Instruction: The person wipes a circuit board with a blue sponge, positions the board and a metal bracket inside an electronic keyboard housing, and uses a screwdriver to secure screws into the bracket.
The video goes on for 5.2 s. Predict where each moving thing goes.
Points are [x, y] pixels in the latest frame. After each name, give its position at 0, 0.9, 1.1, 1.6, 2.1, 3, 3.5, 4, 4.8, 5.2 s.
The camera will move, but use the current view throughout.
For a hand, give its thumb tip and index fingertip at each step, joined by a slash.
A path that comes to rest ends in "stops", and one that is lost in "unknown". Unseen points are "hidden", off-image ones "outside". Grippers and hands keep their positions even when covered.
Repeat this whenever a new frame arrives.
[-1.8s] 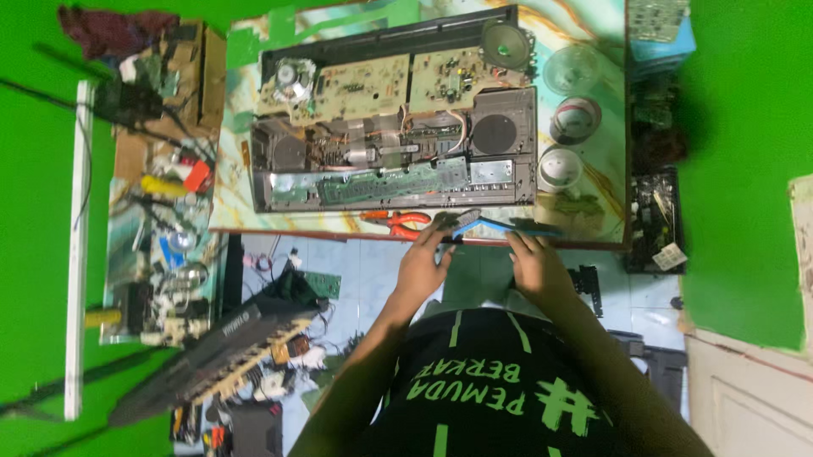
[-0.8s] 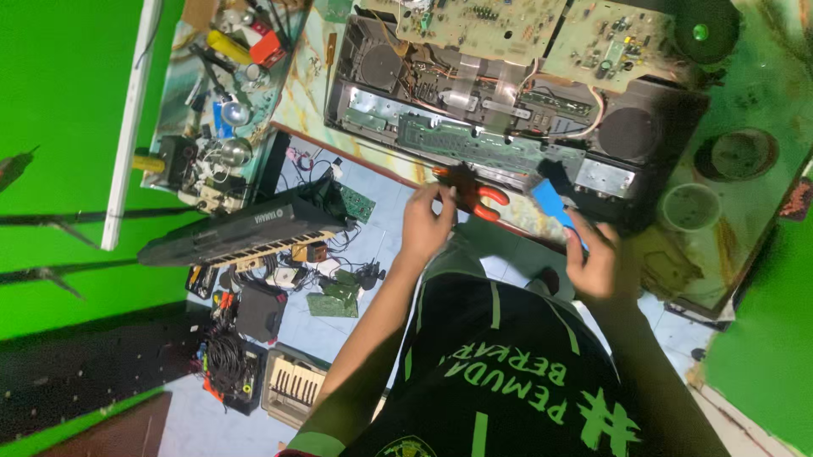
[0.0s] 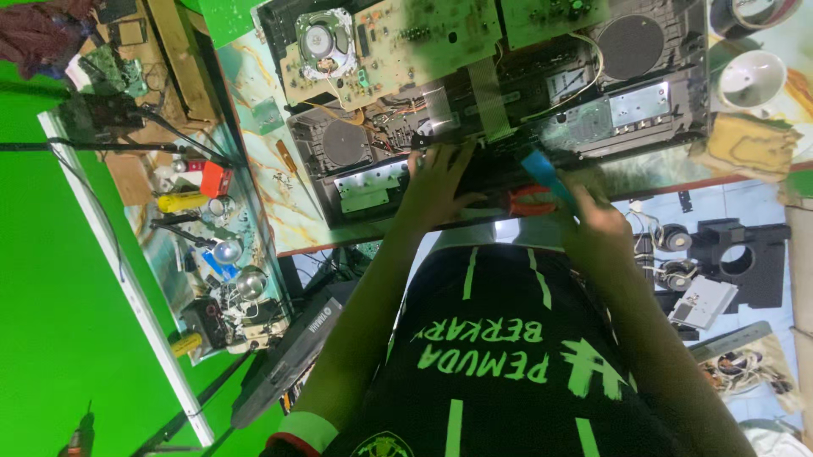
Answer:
blue cleaning brush: [554, 184] [565, 138] [524, 151] [500, 172] [540, 141] [595, 116] [545, 141] [552, 141] [615, 114] [606, 117]
long narrow green and brown circuit board: [511, 147] [520, 135] [527, 131] [534, 128] [524, 126] [525, 136] [516, 135] [518, 132] [503, 154] [479, 169]
left hand: [488, 199]/[473, 136] [493, 181]/[474, 130] [494, 185]/[475, 134] [494, 186]/[478, 131] [494, 179]/[475, 131] [488, 184]/[471, 139] [486, 181]/[468, 134] [486, 176]/[465, 125] [484, 177]/[453, 160] [493, 175]/[504, 167]
right hand: [557, 209]/[566, 182] [563, 191]/[564, 138] [542, 196]/[531, 151] [545, 210]/[518, 171] [551, 188]/[546, 143] [584, 186]/[599, 125] [567, 186]/[555, 140] [573, 178]/[563, 136] [585, 135]/[590, 142] [581, 143]/[582, 147]

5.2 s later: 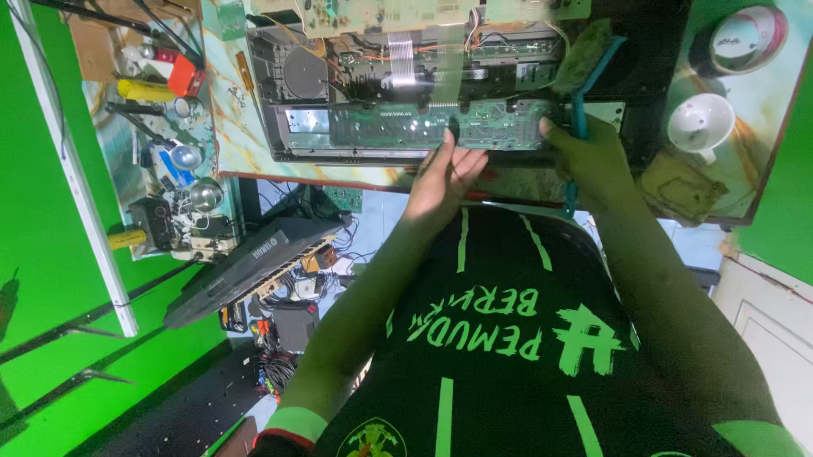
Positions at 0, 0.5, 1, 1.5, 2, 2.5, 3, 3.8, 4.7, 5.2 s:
blue cleaning brush: [578, 104] [506, 135] [531, 117] [549, 121] [525, 128] [507, 123] [478, 129] [474, 124] [470, 131] [443, 96]
long narrow green and brown circuit board: [442, 127] [425, 108] [410, 110] [419, 108] [410, 94] [415, 85] [408, 90] [392, 84] [380, 92] [379, 97]
left hand: [447, 136]/[463, 131] [445, 128]/[456, 133] [433, 126]/[439, 134] [431, 121]/[439, 126] [420, 110]/[429, 114] [430, 111]/[440, 120] [432, 119]/[446, 123] [429, 121]/[449, 107] [373, 107]/[421, 93] [356, 117]/[428, 96]
right hand: [544, 126]/[545, 131] [540, 157]/[522, 124] [559, 147]/[548, 107] [564, 156]/[555, 115] [550, 161]/[539, 120] [541, 149]/[525, 117] [523, 142]/[492, 102] [500, 146]/[484, 112] [499, 141]/[482, 111] [466, 122]/[450, 86]

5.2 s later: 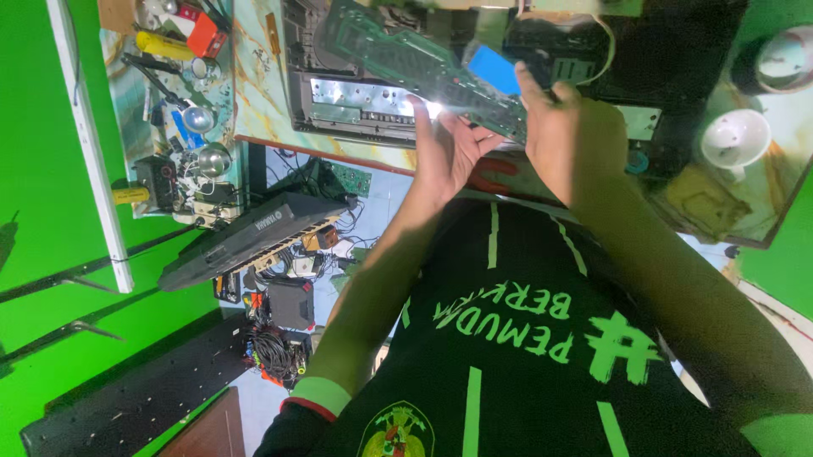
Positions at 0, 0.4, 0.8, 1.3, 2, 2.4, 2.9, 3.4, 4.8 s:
blue cleaning brush: [508, 79] [516, 105] [553, 126] [555, 133] [571, 88] [565, 116] [521, 119] [510, 129] [518, 133]
long narrow green and brown circuit board: [432, 74] [459, 88] [517, 107] [563, 123] [568, 127] [578, 132] [585, 128] [607, 148] [616, 145]
left hand: [406, 92]/[482, 79] [431, 97]/[491, 85] [449, 78]/[524, 65] [494, 96]/[562, 96] [513, 108]/[552, 110] [438, 94]/[526, 67] [455, 70]/[517, 68] [475, 84]/[514, 89] [465, 62]/[529, 51]
right hand: [529, 108]/[518, 69] [544, 131]/[535, 94] [569, 167]/[575, 121] [589, 165]/[585, 123] [589, 136]/[590, 92] [586, 156]/[586, 111] [568, 157]/[556, 100] [544, 167]/[532, 109] [557, 169]/[544, 114]

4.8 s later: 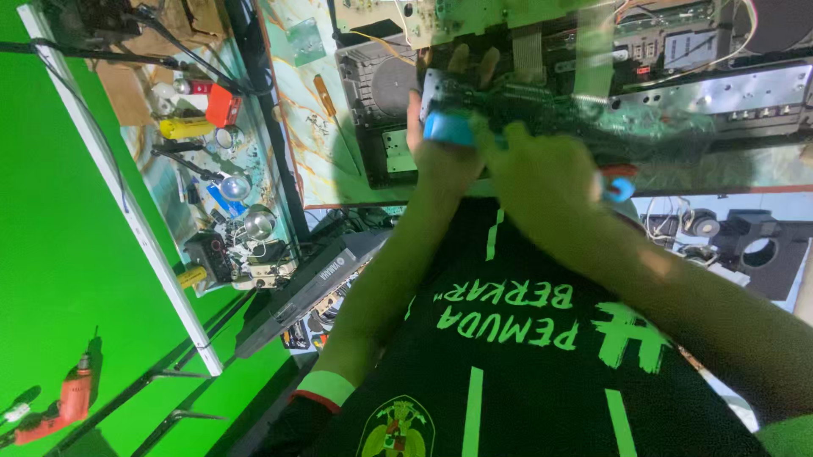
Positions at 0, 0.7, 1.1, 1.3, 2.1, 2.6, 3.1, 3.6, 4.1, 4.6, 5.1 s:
blue cleaning brush: [465, 132] [519, 86] [485, 133] [605, 43] [584, 78] [544, 98] [543, 87] [574, 113] [593, 72] [585, 75] [606, 121]
long narrow green and brown circuit board: [565, 117] [544, 108] [556, 109] [543, 101] [513, 103] [488, 99] [471, 101] [471, 108] [481, 113] [475, 111] [474, 103]
left hand: [404, 86]/[457, 59] [394, 101]/[436, 65] [393, 86]/[444, 51] [391, 94]/[436, 60] [410, 138]/[440, 83] [446, 126]/[484, 72] [431, 130]/[471, 76] [413, 137]/[451, 82] [417, 137]/[447, 86] [461, 127]/[518, 78] [465, 122]/[528, 74]
right hand: [512, 155]/[483, 109] [521, 146]/[530, 73] [514, 157]/[497, 106] [603, 83]/[613, 53] [589, 134]/[598, 73] [570, 104]/[559, 78] [566, 96]/[558, 70] [593, 108]/[604, 108] [585, 105]/[589, 96] [582, 94]/[583, 86] [627, 135]/[628, 114]

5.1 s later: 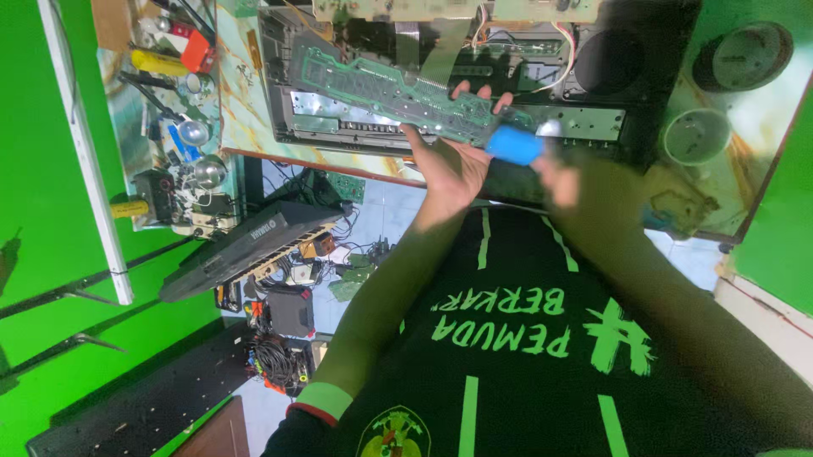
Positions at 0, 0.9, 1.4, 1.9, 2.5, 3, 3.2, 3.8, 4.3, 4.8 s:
blue cleaning brush: [530, 150] [542, 145] [582, 102] [605, 30] [578, 37] [575, 55] [452, 93] [411, 110] [399, 104] [377, 115]
long narrow green and brown circuit board: [406, 96] [416, 82] [449, 79] [471, 55] [464, 78] [456, 67] [472, 53] [479, 78] stops
left hand: [395, 115]/[464, 82] [416, 108]/[482, 74] [437, 97]/[498, 79] [490, 77]/[499, 74] [385, 95]/[334, 52] [359, 64]/[360, 72] [357, 59]/[364, 65] [352, 59]/[401, 58] [334, 56]/[400, 57] [321, 57]/[389, 51]
right hand: [545, 168]/[550, 148] [528, 163]/[542, 111] [564, 116]/[563, 111] [588, 39]/[588, 70] [569, 54]/[578, 53] [576, 103]/[593, 79] [461, 147]/[467, 117] [409, 188]/[425, 127] [422, 158]/[423, 137] [406, 177]/[396, 133]

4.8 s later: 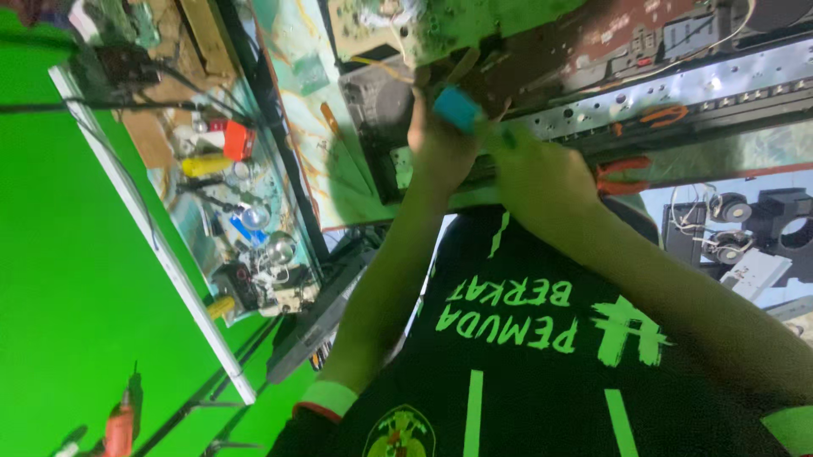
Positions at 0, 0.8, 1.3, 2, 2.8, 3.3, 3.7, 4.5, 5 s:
blue cleaning brush: [471, 118] [484, 110] [487, 115] [592, 36] [590, 64] [554, 44] [524, 69] [560, 39] [578, 36]
long narrow green and brown circuit board: [559, 57] [578, 33] [576, 26] [546, 29] [571, 31] [572, 21] [574, 25] [566, 29] [548, 31]
left hand: [409, 85]/[464, 60] [426, 85]/[459, 66] [427, 80]/[464, 62] [410, 85]/[444, 61] [466, 75]/[487, 58] [473, 69]/[496, 55] [469, 75]/[498, 58] [447, 75]/[483, 61] [444, 64]/[479, 47]
right hand: [512, 167]/[494, 128] [528, 150]/[511, 104] [535, 161]/[525, 125] [588, 107]/[609, 90] [550, 79]/[553, 81] [581, 122]/[602, 62] [554, 135]/[557, 83] [563, 126]/[562, 92] [574, 128]/[574, 82]

